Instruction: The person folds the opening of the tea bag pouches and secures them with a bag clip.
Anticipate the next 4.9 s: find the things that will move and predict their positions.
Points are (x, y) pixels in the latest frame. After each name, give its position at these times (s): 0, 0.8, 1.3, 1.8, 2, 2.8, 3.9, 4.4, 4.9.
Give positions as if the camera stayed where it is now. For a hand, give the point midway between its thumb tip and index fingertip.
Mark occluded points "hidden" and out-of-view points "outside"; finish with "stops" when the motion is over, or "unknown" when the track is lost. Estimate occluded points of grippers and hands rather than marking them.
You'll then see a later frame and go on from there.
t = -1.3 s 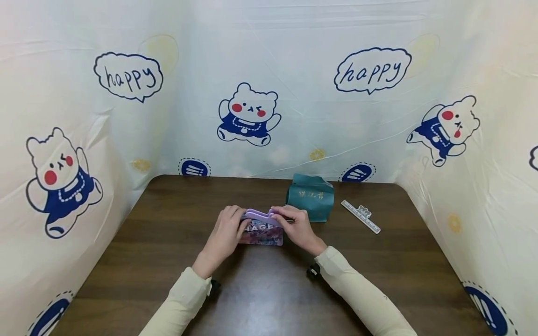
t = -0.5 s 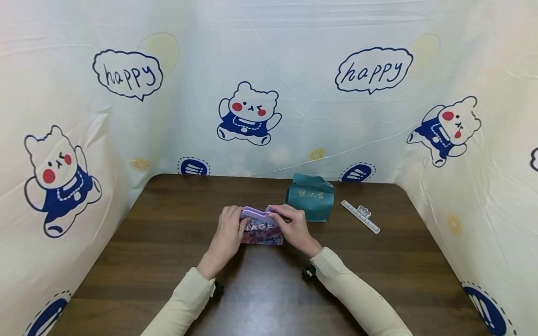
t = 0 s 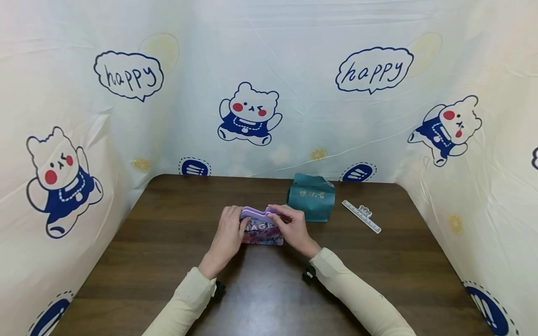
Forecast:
purple patterned tea pouch: (261, 231) (262, 239) (255, 234) (255, 216) (256, 211) (259, 208) (267, 205) stops
purple bag clip: (259, 213) (261, 218) (255, 214) (253, 194) (254, 189) (255, 189) hidden (264, 188) (264, 188)
left hand: (240, 215) (244, 217) (242, 210) (242, 192) (241, 188) (241, 188) (268, 182) (297, 178) (306, 182)
right hand: (262, 212) (255, 219) (251, 214) (250, 196) (250, 192) (250, 192) (283, 182) (312, 179) (315, 183)

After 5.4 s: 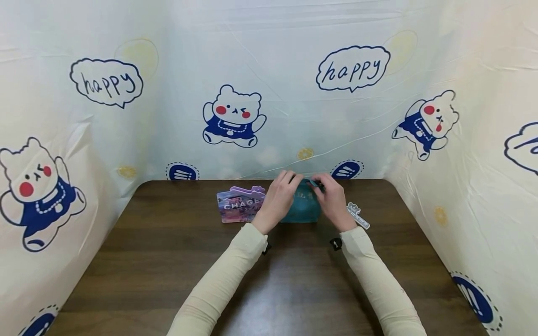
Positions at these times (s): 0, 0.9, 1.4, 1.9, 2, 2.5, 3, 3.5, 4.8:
teal tea pouch: (302, 202) (284, 221) (272, 224) (279, 228) stops
left hand: (291, 183) (271, 196) (263, 201) (281, 208) (282, 208) (280, 206) stops
right hand: (302, 183) (284, 196) (271, 204) (283, 211) stops

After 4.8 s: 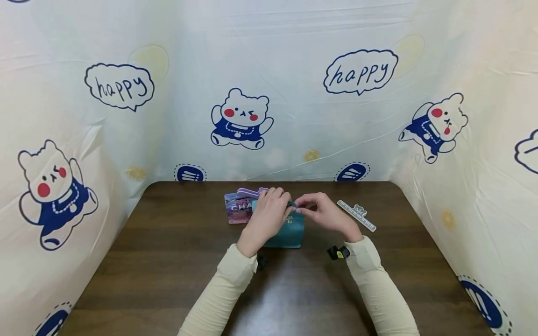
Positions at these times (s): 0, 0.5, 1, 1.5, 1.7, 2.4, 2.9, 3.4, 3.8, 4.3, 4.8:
left hand: (285, 208) (284, 208) (283, 206) (283, 205) (284, 204) (280, 204) (273, 205) stops

